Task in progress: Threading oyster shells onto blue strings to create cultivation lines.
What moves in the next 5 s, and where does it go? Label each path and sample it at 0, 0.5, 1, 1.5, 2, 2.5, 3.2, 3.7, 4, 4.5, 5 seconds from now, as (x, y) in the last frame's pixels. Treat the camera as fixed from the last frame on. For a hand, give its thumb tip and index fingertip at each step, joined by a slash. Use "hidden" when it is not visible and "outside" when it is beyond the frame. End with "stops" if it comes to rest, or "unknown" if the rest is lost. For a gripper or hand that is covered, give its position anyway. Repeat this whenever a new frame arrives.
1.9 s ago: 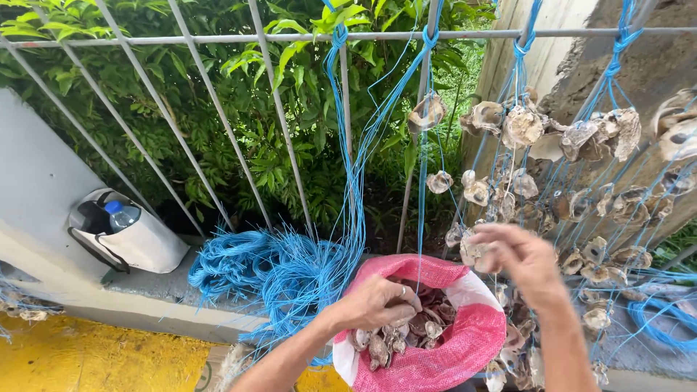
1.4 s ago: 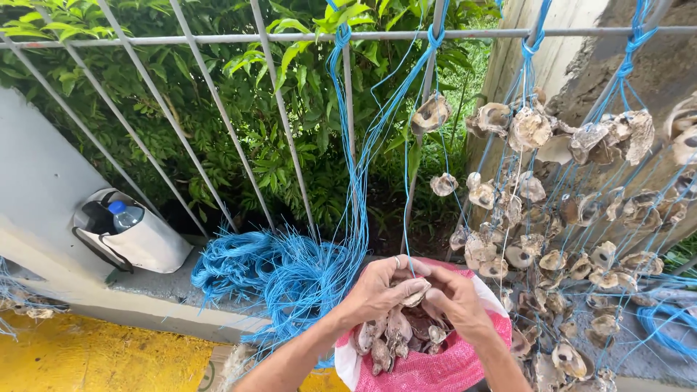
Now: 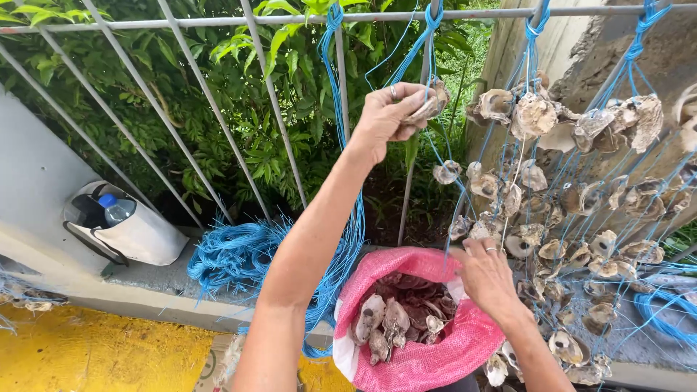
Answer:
grey oyster shell: (427, 107) (416, 118) (417, 101) (421, 97) (429, 99) (433, 103) (435, 99) (439, 99) (435, 101) (428, 87) (435, 96)
single blue string: (449, 174) (448, 193) (523, 158) (541, 84) (428, 155) (438, 75) (426, 176) (458, 56) (453, 101) (432, 173) (478, 189)
pink woven sack of shells: (419, 321) (417, 296) stops
left hand: (424, 96)/(432, 98) (414, 100)/(424, 106) (422, 84)/(425, 87) (424, 81)/(428, 85) (429, 83)/(428, 73) (423, 78)/(421, 74) (422, 80)/(415, 72) (425, 82)/(421, 73) (424, 75)/(420, 67) (419, 74)/(415, 69) (426, 85)/(427, 76)
right hand: (459, 270)/(451, 248) (426, 161)/(423, 140) (455, 129)/(439, 123) (458, 69)/(456, 67) (449, 49)/(447, 37) (444, 65)/(434, 57) (450, 62)/(443, 73) (493, 36)/(488, 49) (468, 118)/(460, 118) (451, 273)/(437, 250) (529, 311)/(513, 302)

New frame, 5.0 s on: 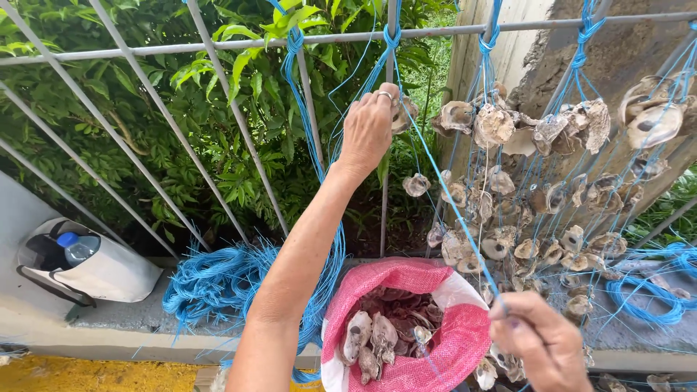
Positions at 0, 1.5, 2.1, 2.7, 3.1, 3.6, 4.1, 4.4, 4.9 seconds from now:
single blue string: (452, 201) (397, 246) (390, 256) (406, 281) (402, 268) (401, 274) (424, 264) (425, 274) (475, 225)
pink woven sack of shells: (406, 327) (406, 327) (406, 327) (406, 327) (397, 306) (405, 324) stops
left hand: (391, 103)/(392, 95) (393, 100)/(394, 107) (381, 135)/(375, 151) (407, 295)/(410, 294) (411, 265)/(413, 256) (415, 295)/(420, 287) (406, 289)/(403, 286) (370, 281)/(369, 271) (434, 276)/(432, 269)
right hand: (514, 319)/(497, 312) (401, 338)/(394, 333) (396, 337)/(388, 328) (423, 386)/(415, 387) outside outside (467, 355)/(457, 353) (470, 364)/(460, 358) (432, 314)/(426, 317)

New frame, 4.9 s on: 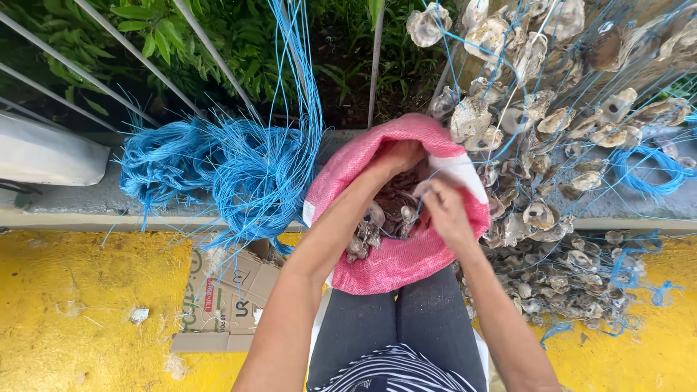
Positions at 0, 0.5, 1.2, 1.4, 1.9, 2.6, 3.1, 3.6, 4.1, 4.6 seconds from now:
single blue string: (495, 82) (521, 94) (548, 120) (542, 119) (546, 119) (528, 128) (531, 125) (562, 125) (573, 122) (567, 125)
pale smooth oyster shell: hidden hidden hidden hidden hidden hidden hidden (397, 170) (399, 176) (381, 171)
left hand: (427, 147)/(426, 138) (406, 178)/(413, 145) (380, 220)/(381, 203) (385, 211)/(377, 205) (388, 171)/(400, 164) (397, 165)/(407, 149) (410, 156)/(412, 135) (397, 163)/(403, 165) (392, 163)/(392, 149) (374, 153)/(379, 150)
right hand: (424, 192)/(417, 195) (440, 178)/(431, 183) (456, 221)/(445, 217) (455, 225)/(444, 224) (457, 228)/(447, 226) (439, 238)/(428, 237) (446, 239)/(436, 238) (460, 218)/(450, 213) stops

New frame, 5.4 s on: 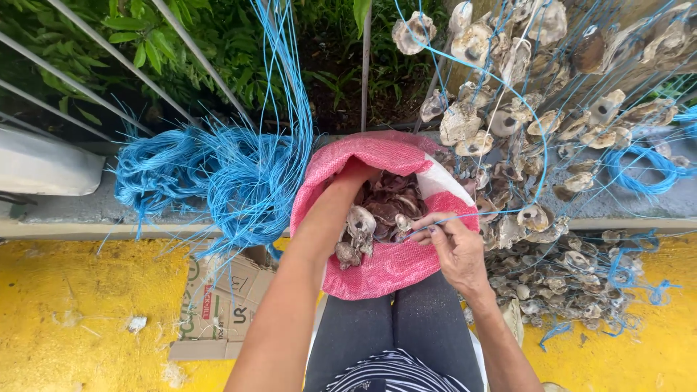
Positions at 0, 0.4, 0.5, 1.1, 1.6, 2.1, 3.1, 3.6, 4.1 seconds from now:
single blue string: (541, 131) (527, 131) (530, 133) (520, 112) (539, 99) (543, 96) (540, 109) (557, 121) (549, 130)
pink woven sack of shells: (384, 215) (384, 215) (384, 215) (384, 215) (390, 220) (383, 230) stops
left hand: (378, 154)/(385, 150) (394, 148)/(403, 145) (394, 152)/(404, 149) (401, 154)/(415, 151) (417, 147)/(434, 144) (379, 197)/(386, 191) (364, 188)/(370, 176) (354, 180)/(362, 170) (405, 203)/(415, 199)
right hand: (433, 227)/(423, 222) (436, 229)/(426, 225) (434, 230)/(423, 227) (427, 216)/(415, 214) (434, 186)/(429, 182) (427, 192)/(420, 187) (435, 224)/(427, 222) (445, 230)/(435, 224) (454, 248)/(445, 240)

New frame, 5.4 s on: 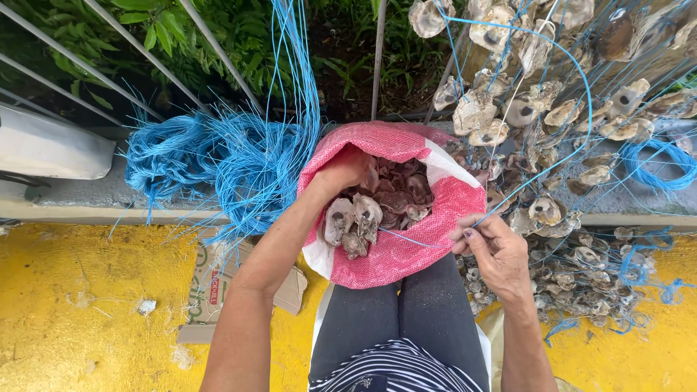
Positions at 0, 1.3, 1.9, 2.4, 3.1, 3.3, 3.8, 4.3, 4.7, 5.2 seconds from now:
single blue string: (589, 109) (576, 107) (618, 115) (545, 119) (581, 110) (577, 112) (581, 120) (583, 116) (595, 117) (592, 120)
left hand: (369, 168)/(371, 166) (380, 164)/(382, 150) (375, 156)/(377, 148) (387, 156)/(385, 154) (437, 182)/(423, 184) (434, 189)/(417, 193) (432, 198)/(422, 188) (400, 186)/(399, 172) (363, 168)/(358, 158) (402, 170)/(416, 154)
right hand: (468, 232)/(462, 221) (460, 235)/(453, 227) (465, 225)/(459, 215) (454, 240)/(444, 233) (470, 234)/(459, 229) (472, 238)/(460, 231) (478, 244)/(466, 237) (476, 238)/(465, 231) (476, 238)/(465, 228) (472, 242)/(461, 234)

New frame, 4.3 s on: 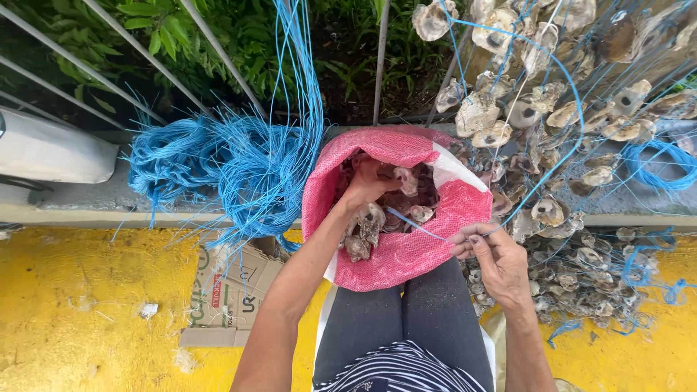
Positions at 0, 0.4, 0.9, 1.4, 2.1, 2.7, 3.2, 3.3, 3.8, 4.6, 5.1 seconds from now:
single blue string: (579, 114) (591, 116) (589, 119) (602, 119) (608, 116) (618, 121) (620, 119) (620, 121) (611, 121) (608, 122) (619, 123)
left hand: (399, 185)/(398, 172) (362, 168)/(358, 158) (401, 169)/(415, 154) (412, 174)/(409, 155) (358, 186)/(370, 172) (399, 182)/(393, 161) (373, 164)/(378, 165) (386, 171)/(382, 166) (364, 176)/(380, 158) (387, 163)/(388, 147) (384, 175)/(386, 167)
right hand: (475, 236)/(463, 229) (474, 236)/(464, 227) (470, 241)/(459, 232) (483, 239)/(473, 230) (492, 236)/(484, 224) (496, 238)/(487, 227) (490, 237)/(482, 227) (490, 237)/(482, 227) (487, 239)/(478, 229) stops

